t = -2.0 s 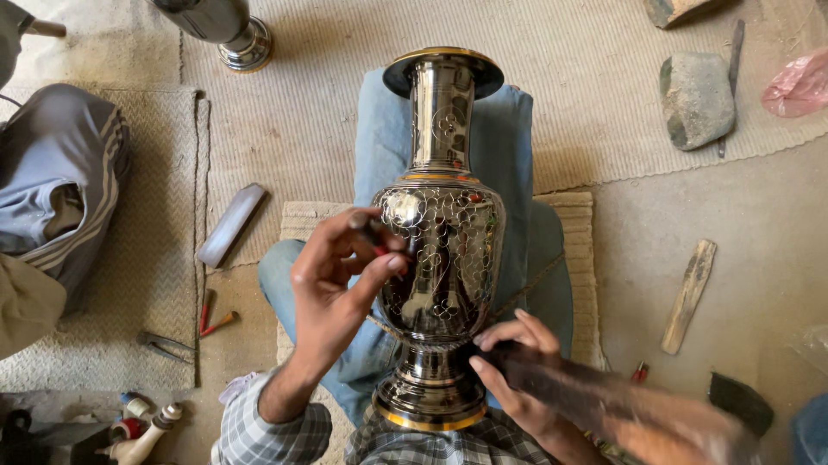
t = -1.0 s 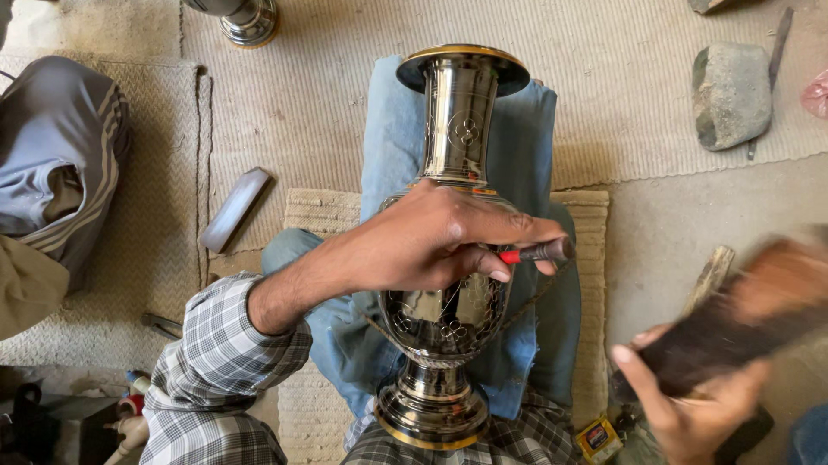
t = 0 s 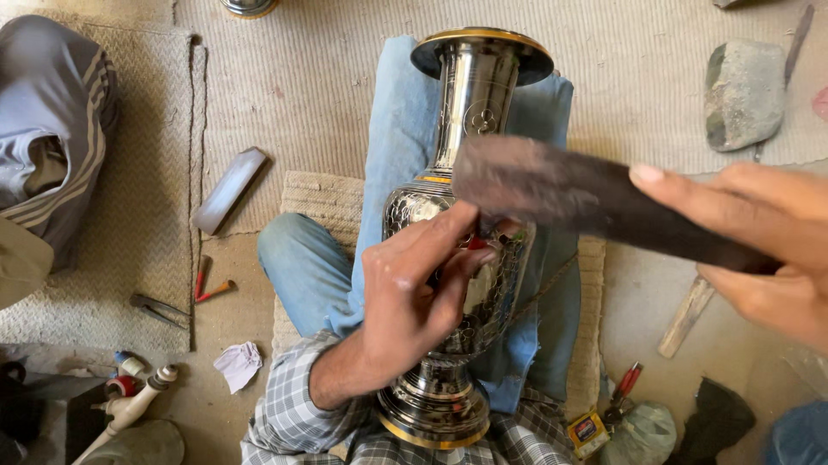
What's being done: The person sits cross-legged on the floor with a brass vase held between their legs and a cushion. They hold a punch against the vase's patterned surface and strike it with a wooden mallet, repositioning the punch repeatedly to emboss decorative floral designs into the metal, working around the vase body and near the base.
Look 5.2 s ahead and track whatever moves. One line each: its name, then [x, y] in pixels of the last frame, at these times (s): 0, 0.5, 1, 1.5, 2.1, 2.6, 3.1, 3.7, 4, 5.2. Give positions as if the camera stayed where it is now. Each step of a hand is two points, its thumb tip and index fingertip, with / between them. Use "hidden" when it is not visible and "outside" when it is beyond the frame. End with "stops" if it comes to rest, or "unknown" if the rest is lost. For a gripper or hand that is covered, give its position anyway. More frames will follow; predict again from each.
metal punch with red band: [479, 239] [454, 242] [494, 232] [537, 253] [547, 307] [519, 258] [468, 242] [503, 255] [526, 265] [541, 358]
dark wooden mallet: [608, 204] [581, 190] [730, 137] [676, 258] [710, 361] [629, 253] [590, 177] [633, 213] [767, 274] [668, 451]
left hand: [478, 248]/[482, 185] [466, 252]/[452, 204] [499, 252]/[510, 193] [514, 266]/[572, 230] [510, 304]/[596, 306] [496, 271]/[544, 227] [469, 261]/[471, 204] [500, 270]/[515, 213] [507, 278]/[558, 235] [502, 352]/[585, 393]
right hand: [697, 264]/[652, 173] [696, 225]/[636, 157] [697, 241]/[696, 206] [655, 322]/[724, 249] [610, 342]/[657, 331] [663, 304]/[689, 244] [688, 245]/[632, 148] [705, 269]/[702, 192] [684, 330]/[712, 295] [600, 382]/[626, 390]

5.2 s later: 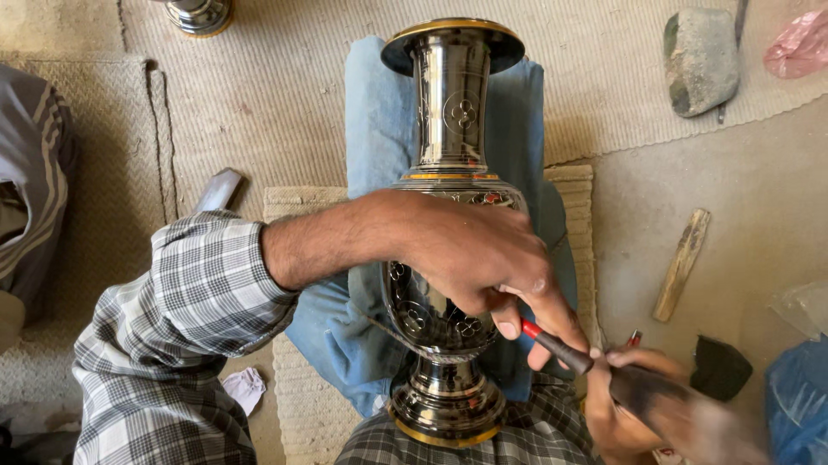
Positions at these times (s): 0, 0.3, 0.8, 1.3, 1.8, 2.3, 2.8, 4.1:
metal punch with red band: [549, 341] [548, 343] [545, 283] [479, 255] [442, 273] [502, 262] [548, 304] [416, 270]
dark wooden mallet: [679, 413] [643, 408] [732, 346] [623, 190] [533, 217] [647, 200] [745, 327] [576, 95]
left hand: [509, 341]/[596, 370] [514, 351]/[602, 375] [479, 291]/[574, 256] [474, 270]/[490, 214] [457, 277]/[433, 254] [485, 276]/[515, 229] [494, 305]/[593, 287] [452, 275]/[396, 250]
right hand: [604, 357]/[631, 360] [595, 354]/[627, 358] [649, 326]/[708, 309] [683, 274]/[657, 202] [695, 208]/[559, 175] [719, 254]/[698, 198] [644, 341]/[676, 341] [614, 226]/[583, 175]

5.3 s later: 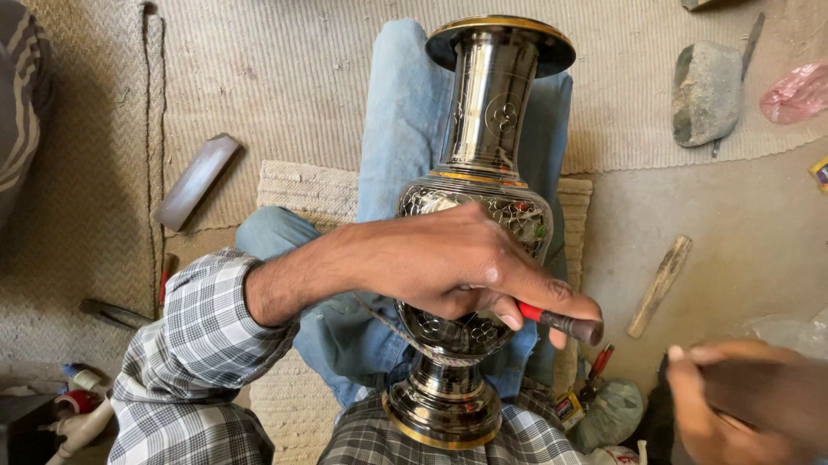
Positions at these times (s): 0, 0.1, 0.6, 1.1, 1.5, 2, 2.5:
metal punch with red band: [550, 319] [549, 319] [491, 265] [453, 272] [436, 253] [485, 248] [506, 253]
dark wooden mallet: [770, 400] [676, 348] [711, 210] [559, 224] [486, 133] [675, 117] [665, 211]
left hand: [508, 313]/[595, 305] [502, 310]/[591, 305] [480, 279]/[495, 231] [473, 273]/[434, 240] [469, 266]/[427, 237] [490, 266]/[488, 218] [499, 279]/[519, 215]
right hand: [683, 360]/[709, 346] [669, 357]/[700, 336] [709, 281]/[682, 236] [684, 227]/[567, 180] [654, 191]/[550, 116] [720, 218]/[665, 118] [732, 277]/[725, 185]

